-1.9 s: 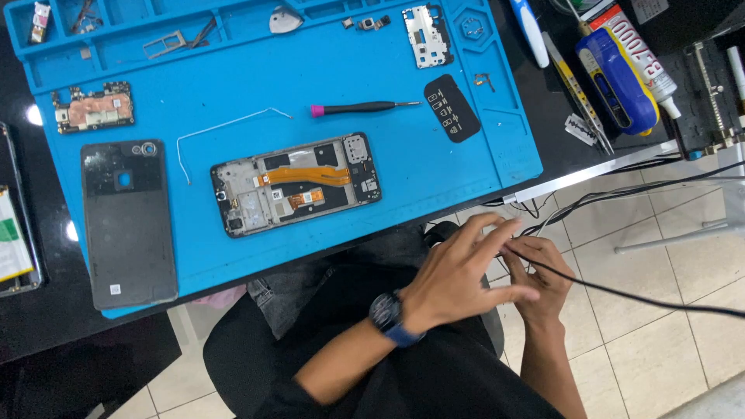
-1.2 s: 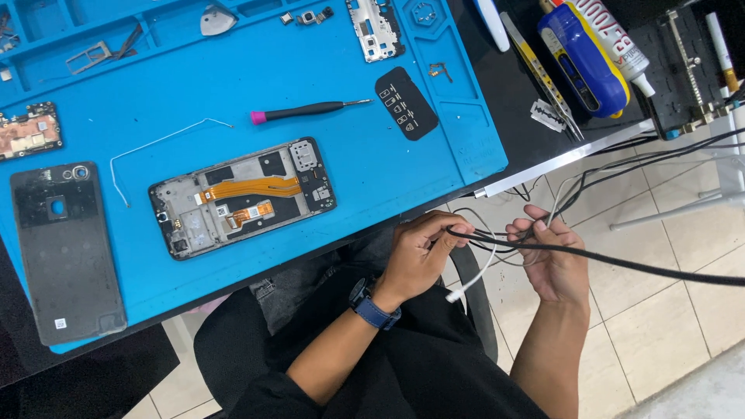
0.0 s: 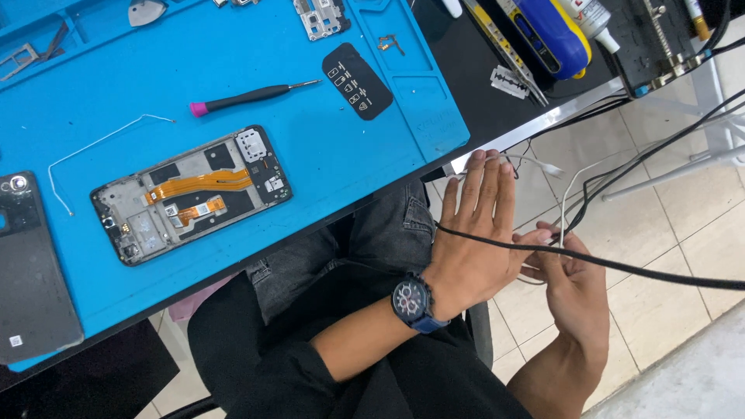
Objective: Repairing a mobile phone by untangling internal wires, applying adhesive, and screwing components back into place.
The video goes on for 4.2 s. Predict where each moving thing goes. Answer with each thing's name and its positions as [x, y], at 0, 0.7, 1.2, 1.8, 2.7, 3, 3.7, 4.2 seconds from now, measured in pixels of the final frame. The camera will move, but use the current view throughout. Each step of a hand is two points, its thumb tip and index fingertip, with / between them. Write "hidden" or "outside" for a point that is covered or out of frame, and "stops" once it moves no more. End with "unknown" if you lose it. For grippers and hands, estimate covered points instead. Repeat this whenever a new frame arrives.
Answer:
tangled bunch of black and white cables: [556, 239] [552, 242] [551, 240] [556, 237] [580, 247] [575, 240] [553, 241] [615, 244]
left hand: [548, 235]/[508, 166] [521, 248]/[526, 245] [507, 220]/[516, 218] [553, 239]/[558, 231] [542, 205]/[540, 211] [578, 403]/[582, 403] [498, 253]/[498, 246] [573, 251]/[595, 211]
right hand: [543, 240]/[536, 226] [564, 244]/[557, 247] [540, 249]/[536, 236] [535, 241]/[529, 239] [596, 265]/[581, 250] [615, 258]/[609, 256] [611, 258]/[600, 258] [643, 273]/[624, 251]

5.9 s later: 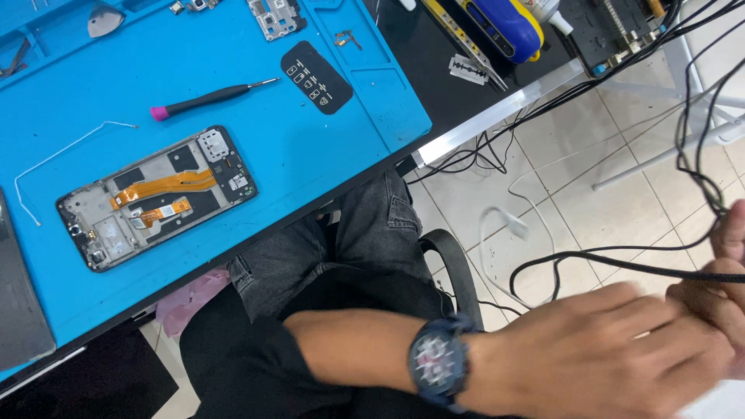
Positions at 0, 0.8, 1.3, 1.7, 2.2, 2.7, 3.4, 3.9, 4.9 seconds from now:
tangled bunch of black and white cables: [629, 256] [597, 212] [584, 222] [571, 192] [572, 183] [567, 164] [595, 180] [587, 206] [592, 191]
left hand: [698, 351]/[688, 358] [543, 255]/[592, 259] [578, 297]/[594, 303] [578, 297]/[555, 313] [568, 304]/[540, 333] [542, 301]/[527, 317] [537, 275]/[526, 298] [555, 319]/[548, 339] [563, 357]/[556, 349]
right hand: outside [528, 276]/[513, 273] [571, 218]/[595, 198] [619, 215]/[647, 202] [450, 240]/[458, 200] [541, 181]/[586, 158] [687, 254]/[684, 245] [664, 249]/[678, 212] [571, 188]/[576, 162]

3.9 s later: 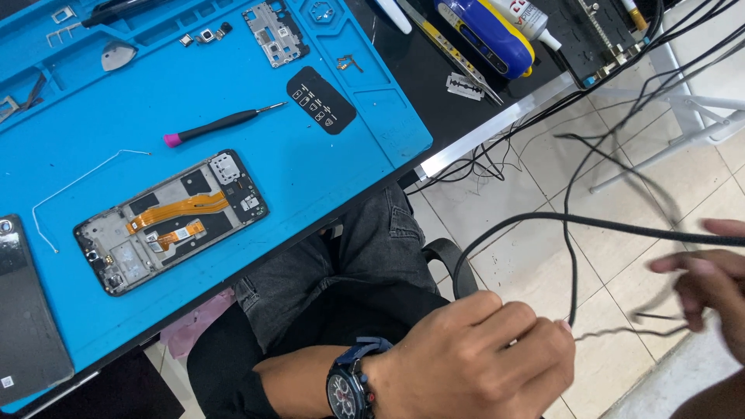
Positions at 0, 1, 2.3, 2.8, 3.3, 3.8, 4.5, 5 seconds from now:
tangled bunch of black and white cables: [582, 215] [585, 196] [583, 199] [617, 205] hidden [669, 251] [588, 205] [155, 256]
left hand: [556, 327]/[551, 347] [565, 364]/[558, 356] [560, 352]/[560, 370] [566, 356]/[553, 362] [603, 368]/[595, 363] outside/[638, 416] [473, 366]/[476, 358] [169, 305]/[102, 288]
right hand: [659, 254]/[670, 218] [566, 197]/[569, 172] [727, 272]/[671, 270] [641, 179]/[639, 180] unknown

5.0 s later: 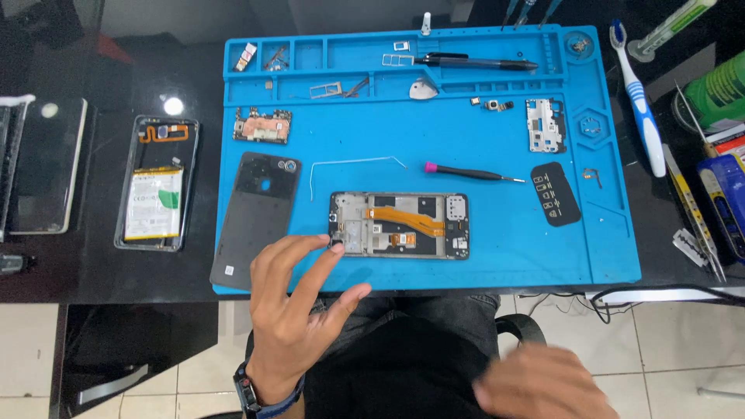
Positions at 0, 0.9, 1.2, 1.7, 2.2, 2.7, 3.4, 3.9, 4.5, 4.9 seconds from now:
thin white antenna wire: [352, 161] [352, 161] [352, 161] [381, 146] [363, 246] [374, 266] [385, 287] [388, 298] stops
left hand: [367, 287]/[342, 251] [366, 270]/[322, 201] [342, 243]/[318, 198] [374, 142]/[374, 138] [344, 249]/[358, 243] [369, 273]/[369, 265] [373, 292]/[379, 285] [374, 299]/[375, 296] [364, 337]/[368, 285] [355, 293]/[382, 287]
right hand: [490, 409]/[472, 401] [439, 245]/[462, 179] [451, 182]/[452, 153] [451, 173]/[449, 166] [370, 261]/[368, 257] [385, 270]/[392, 266] [392, 284]/[405, 285] [397, 297]/[405, 292] stops

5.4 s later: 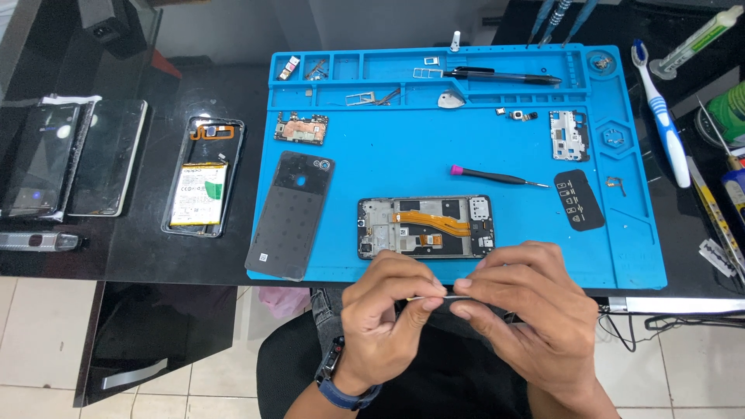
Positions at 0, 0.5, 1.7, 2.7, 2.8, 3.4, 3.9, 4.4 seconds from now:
thin white antenna wire: [448, 297] [455, 312] [457, 318] [413, 160] [403, 154] stops
left hand: [437, 296]/[441, 289] [449, 330]/[441, 301] [456, 331]/[450, 307] [362, 147]/[362, 154] [352, 141]/[352, 147] [404, 245]/[382, 204] [421, 276]/[401, 207] [412, 269]/[397, 210]
right hand: [447, 305]/[460, 289] [465, 309]/[477, 305] [469, 305]/[472, 308] [513, 202]/[511, 192] [513, 205]/[509, 198] [503, 212]/[507, 206] [454, 249]/[466, 199] [441, 267]/[450, 236]

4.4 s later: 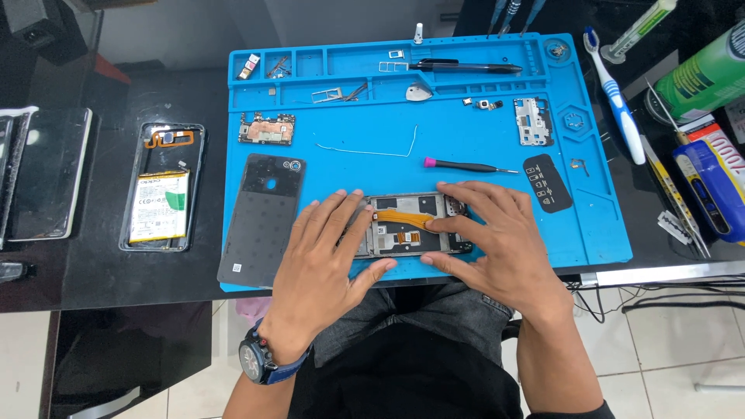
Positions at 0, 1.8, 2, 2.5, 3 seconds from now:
B-7000 glue tube: [716, 142] hidden [615, 383] [474, 402] [468, 349]
left hand: [394, 265]/[373, 206] [470, 415]/[441, 385] [448, 376]/[454, 344] [424, 380]/[428, 349] [399, 358]/[395, 348]
right hand: [422, 260]/[428, 228] outside [665, 344]/[637, 303] [442, 360]/[447, 358] [546, 330]/[460, 319]

